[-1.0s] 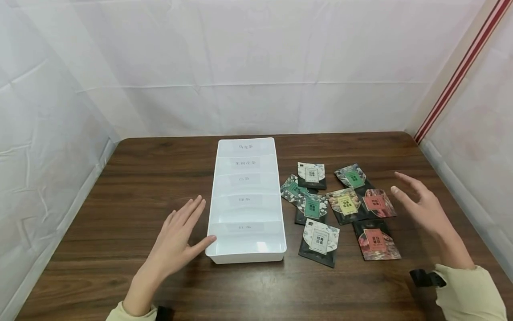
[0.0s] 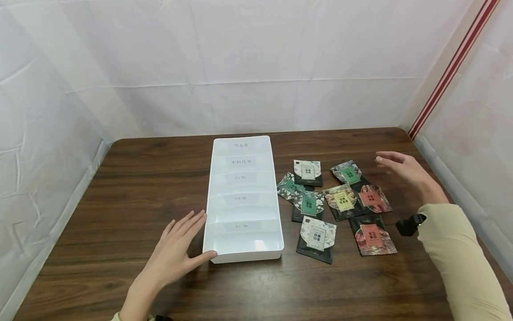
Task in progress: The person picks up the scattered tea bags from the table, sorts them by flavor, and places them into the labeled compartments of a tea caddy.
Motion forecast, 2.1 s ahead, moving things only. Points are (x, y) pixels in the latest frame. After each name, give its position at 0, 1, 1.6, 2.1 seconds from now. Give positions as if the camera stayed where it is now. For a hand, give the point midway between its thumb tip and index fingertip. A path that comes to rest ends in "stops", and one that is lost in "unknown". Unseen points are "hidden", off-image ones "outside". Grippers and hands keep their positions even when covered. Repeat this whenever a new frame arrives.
right hand: (367, 157) (346, 158) (342, 162) (342, 163)

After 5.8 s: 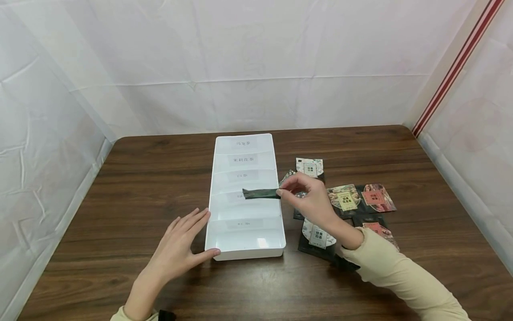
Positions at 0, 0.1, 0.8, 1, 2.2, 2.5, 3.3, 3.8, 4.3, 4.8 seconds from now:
green tea bag: (261, 193) (256, 199) (242, 216) stops
right hand: (275, 189) (269, 193) (255, 212) (254, 214) (253, 215) (261, 204) (319, 157) (346, 152) (374, 154) (387, 160)

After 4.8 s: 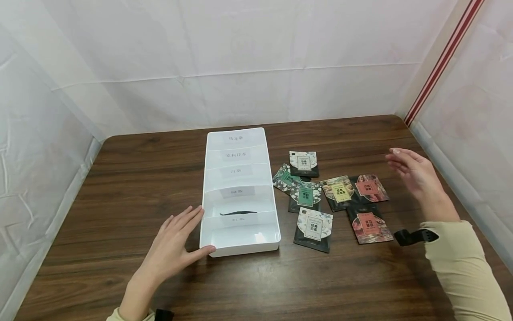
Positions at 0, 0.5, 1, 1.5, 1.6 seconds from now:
right hand: (380, 152) (371, 162) (359, 163) (331, 152) unknown

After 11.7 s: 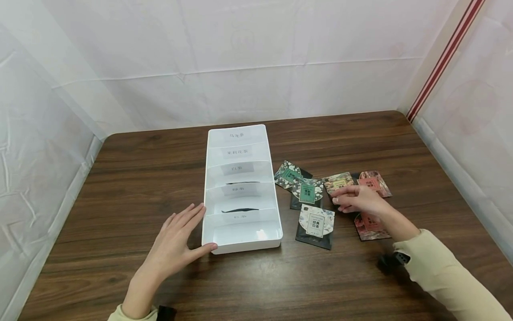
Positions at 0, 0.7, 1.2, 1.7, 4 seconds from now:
white and black tea bag: (315, 226) (315, 226) (315, 226) (315, 226) (310, 166)
right hand: (324, 195) (323, 206) (320, 211) (320, 212) (318, 159)

